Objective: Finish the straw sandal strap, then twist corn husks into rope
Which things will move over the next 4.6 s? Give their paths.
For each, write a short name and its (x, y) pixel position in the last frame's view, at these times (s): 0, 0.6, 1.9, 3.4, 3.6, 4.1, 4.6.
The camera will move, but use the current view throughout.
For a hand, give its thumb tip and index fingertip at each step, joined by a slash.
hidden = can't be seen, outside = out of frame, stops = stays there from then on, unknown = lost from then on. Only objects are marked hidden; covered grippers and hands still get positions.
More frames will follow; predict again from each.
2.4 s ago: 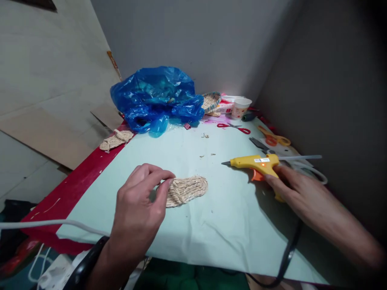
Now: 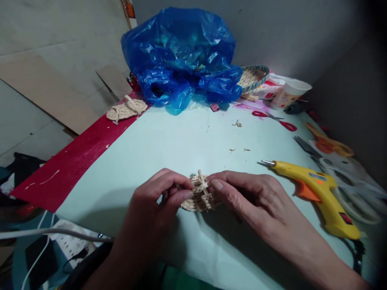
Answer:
woven straw sandal: (203, 194) (203, 192) (202, 190) (209, 201) (206, 203) (208, 208) (199, 205)
left hand: (187, 187)/(190, 194) (189, 191)/(193, 197) (192, 190)/(189, 181) (195, 192)/(187, 182) (195, 191)/(188, 183) (193, 191)/(189, 186) (194, 195)/(192, 189)
right hand: (212, 184)/(201, 193) (206, 186)/(206, 212) (202, 187)/(202, 204) (213, 199)/(198, 182) (212, 199)/(194, 198) (212, 200)/(194, 190) (212, 186)/(228, 218)

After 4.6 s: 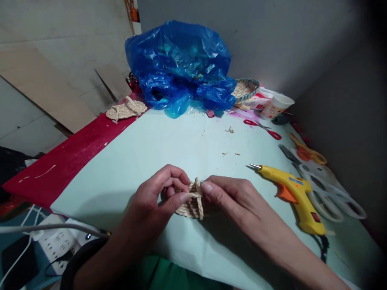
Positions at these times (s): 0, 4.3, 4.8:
woven straw sandal: (192, 201) outside (126, 80)
left hand: (188, 192)/(187, 186) (172, 27)/(132, 25) (147, 110)/(134, 82)

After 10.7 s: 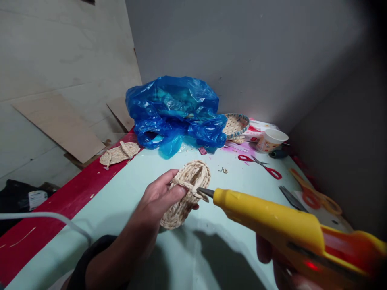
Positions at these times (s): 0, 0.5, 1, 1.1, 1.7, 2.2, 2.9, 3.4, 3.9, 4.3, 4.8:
woven straw sandal: (185, 193) (186, 193) (195, 221) (203, 230) (205, 241) (206, 244) outside (238, 266) (242, 272) (242, 275) (243, 277)
yellow hot glue gun: hidden hidden (291, 206) (280, 206) (256, 213) (285, 199) (246, 226) (278, 206) (278, 210) (276, 211) (273, 213)
left hand: (191, 184)/(192, 176) (200, 190)/(194, 178) (204, 200)/(208, 195) (211, 210)/(217, 208) (217, 217)/(221, 217) (219, 223)/(221, 219) (228, 270)/(228, 264) (231, 239)/(239, 230) (240, 260)/(237, 235) (239, 263)/(231, 242) (238, 259)/(228, 247)

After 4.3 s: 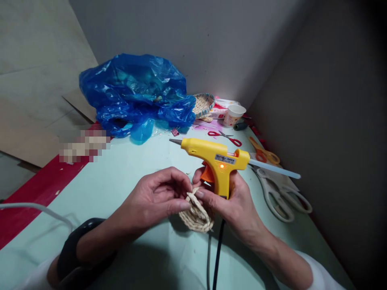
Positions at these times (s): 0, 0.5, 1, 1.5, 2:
woven straw sandal: (195, 211) (195, 213) (193, 208) (177, 188) (181, 185)
left hand: (193, 204)/(188, 193) (193, 203)/(186, 197) (193, 193)/(184, 194) (177, 172)/(172, 167) (178, 173)/(177, 169)
right hand: (194, 190)/(201, 179) (191, 196)/(199, 182) (192, 191)/(199, 179) (201, 176)/(207, 163) (199, 176)/(204, 162)

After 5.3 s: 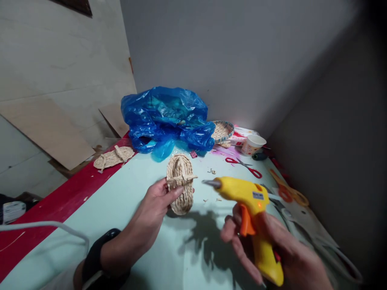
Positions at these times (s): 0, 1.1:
yellow hot glue gun: (251, 205) (265, 227)
right hand: (262, 207)/(236, 225) (288, 155)/(286, 165)

